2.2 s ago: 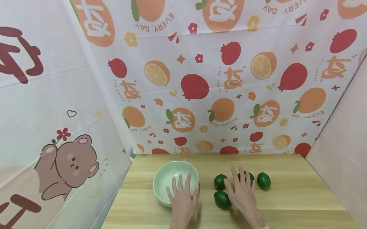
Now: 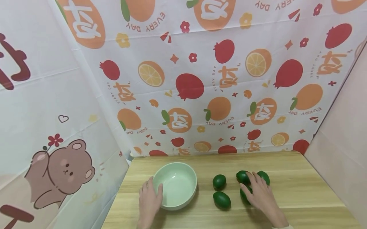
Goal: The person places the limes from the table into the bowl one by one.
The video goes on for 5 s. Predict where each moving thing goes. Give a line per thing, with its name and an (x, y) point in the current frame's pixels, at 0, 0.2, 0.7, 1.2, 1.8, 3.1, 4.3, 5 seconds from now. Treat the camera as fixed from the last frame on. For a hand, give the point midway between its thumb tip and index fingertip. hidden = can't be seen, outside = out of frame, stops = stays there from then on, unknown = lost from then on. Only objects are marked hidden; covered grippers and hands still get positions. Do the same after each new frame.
green lime: (246, 195) (246, 195) (246, 193) (244, 195) (243, 194) (237, 179) (207, 162) (190, 169)
right hand: (235, 179) (235, 184) (233, 189) (230, 193) (229, 193) (225, 179) (195, 163) (178, 170)

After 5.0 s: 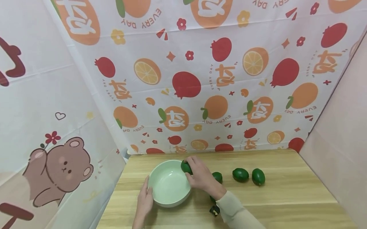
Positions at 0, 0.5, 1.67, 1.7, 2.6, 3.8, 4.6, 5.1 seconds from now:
green lime: (187, 167) (179, 172) (173, 187) (173, 187) (173, 189) (171, 191) (173, 191) (175, 191)
right hand: (175, 169) (167, 174) (160, 189) (160, 190) (160, 191) (159, 192) (159, 192) (160, 187)

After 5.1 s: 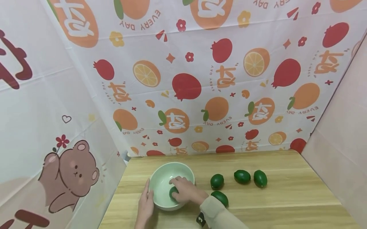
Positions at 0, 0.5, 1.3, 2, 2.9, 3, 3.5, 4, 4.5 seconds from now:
right hand: (160, 190) (163, 176) (185, 161) (205, 166) (209, 178) (209, 180) (209, 187) (208, 190) (207, 192)

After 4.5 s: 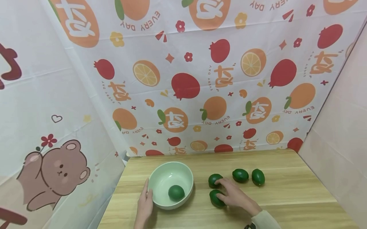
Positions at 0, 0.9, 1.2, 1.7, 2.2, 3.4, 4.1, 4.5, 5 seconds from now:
green lime: (217, 198) (217, 197) (217, 198) (215, 198) (215, 199) (211, 185) (203, 171) (199, 167) (194, 167)
right hand: (206, 191) (203, 193) (202, 195) (200, 197) (200, 197) (196, 183) (188, 169) (185, 167) (180, 167)

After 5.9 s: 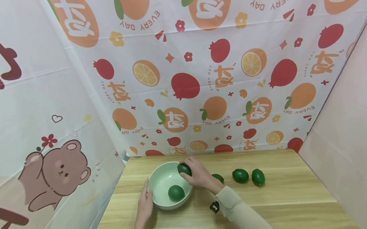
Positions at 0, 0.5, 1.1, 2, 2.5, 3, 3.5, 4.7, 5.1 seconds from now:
green lime: (185, 170) (182, 173) (181, 178) (182, 180) (181, 181) stops
right hand: (170, 170) (167, 173) (166, 177) (167, 180) (167, 181) (167, 183) (167, 183) (169, 184) (169, 179)

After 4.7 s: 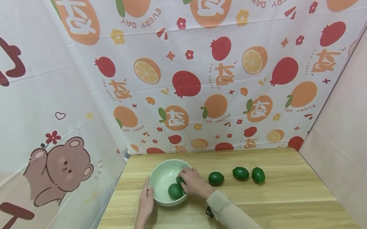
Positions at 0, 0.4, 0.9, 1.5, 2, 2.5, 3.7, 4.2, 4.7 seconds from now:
right hand: (170, 181) (170, 177) (172, 169) (181, 157) (190, 154) (199, 154) (202, 169) (201, 177) (200, 179)

